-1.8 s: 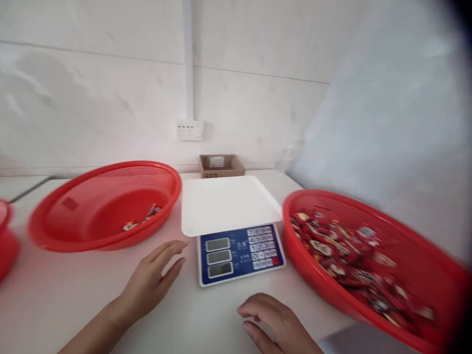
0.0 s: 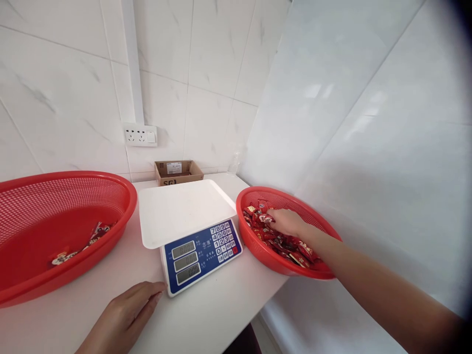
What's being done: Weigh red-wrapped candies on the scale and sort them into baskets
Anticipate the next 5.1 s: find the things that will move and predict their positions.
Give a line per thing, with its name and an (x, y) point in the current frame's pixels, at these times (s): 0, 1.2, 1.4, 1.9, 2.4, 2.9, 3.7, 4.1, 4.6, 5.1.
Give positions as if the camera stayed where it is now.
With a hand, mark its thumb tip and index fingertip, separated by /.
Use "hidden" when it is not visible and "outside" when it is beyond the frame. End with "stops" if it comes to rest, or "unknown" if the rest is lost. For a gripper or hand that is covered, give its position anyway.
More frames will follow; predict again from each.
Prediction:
small dark red candy: hidden hidden hidden (218, 200) (189, 205) (189, 205) hidden hidden (230, 178) hidden
red candy packet with bold lettering: hidden hidden hidden hidden hidden hidden (185, 205) (187, 206) (203, 208) (203, 208)
left hand: (157, 301)/(168, 284) (159, 302)/(172, 288) (157, 300)/(170, 286) (154, 296)/(168, 291) (150, 297)/(163, 294) (151, 302)/(160, 287) (152, 297)/(163, 291) (154, 297)/(164, 292) (150, 297)/(158, 286) (151, 299)/(158, 286)
right hand: (271, 222)/(269, 220) (289, 258)/(274, 243) (257, 215)/(257, 217) (199, 186)/(202, 187) (197, 177)/(199, 167) (262, 191)/(257, 184) (192, 210)/(179, 199) (190, 209)/(185, 203) (227, 180)/(227, 176) (298, 265)/(279, 232)

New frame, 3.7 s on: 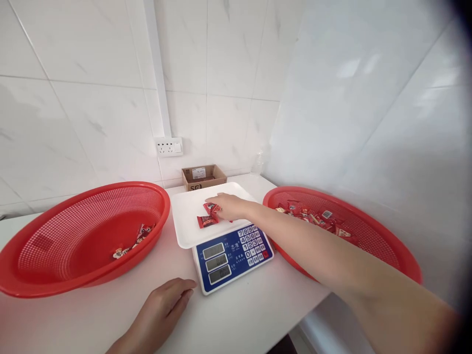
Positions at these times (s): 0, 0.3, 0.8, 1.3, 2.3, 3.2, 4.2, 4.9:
red candy packet with bold lettering: (212, 208) (214, 209) (230, 206) stops
long red candy bar with white label: hidden hidden hidden hidden hidden (218, 210) (224, 219) (224, 219)
right hand: (219, 213)/(207, 202) (217, 212)/(212, 206) (252, 183)/(251, 178) (346, 277)/(317, 237) (344, 245)/(330, 238) (219, 204)/(219, 203) (217, 211)/(209, 207) (208, 211)/(206, 205)

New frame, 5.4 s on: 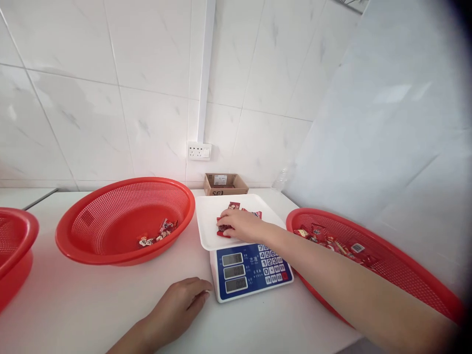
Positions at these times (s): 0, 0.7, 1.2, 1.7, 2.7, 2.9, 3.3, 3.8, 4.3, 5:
small dark red candy: (223, 230) (228, 221) stops
red and white snack packet: hidden hidden hidden hidden hidden hidden (341, 245) (326, 232) (321, 230) (342, 248)
left hand: (204, 293)/(216, 295) (206, 291)/(216, 292) (207, 296)/(212, 289) (201, 292)/(205, 285) (204, 291)/(215, 292) (205, 289)/(214, 291) (205, 289)/(215, 290) (204, 291)/(215, 291) (205, 289)/(213, 288) (205, 292)/(210, 286)
right hand: (225, 233)/(217, 231) (248, 197)/(248, 191) (332, 237)/(323, 226) (378, 295)/(363, 275) unknown

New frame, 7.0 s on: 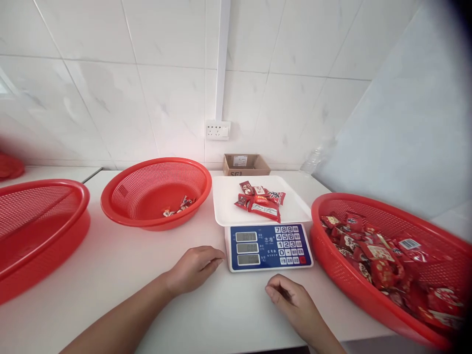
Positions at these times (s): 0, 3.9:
left hand: (219, 259)/(228, 260) (252, 195)/(241, 186)

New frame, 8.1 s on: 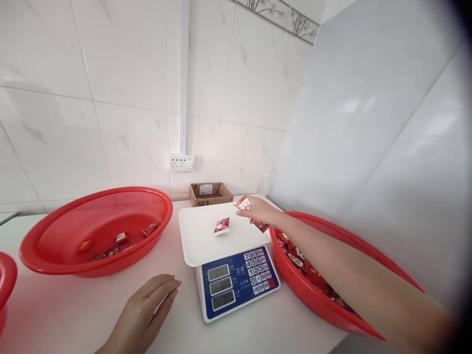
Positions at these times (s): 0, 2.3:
small red candy: (260, 225) (236, 222)
right hand: (238, 212)/(241, 209) (340, 270)/(324, 253)

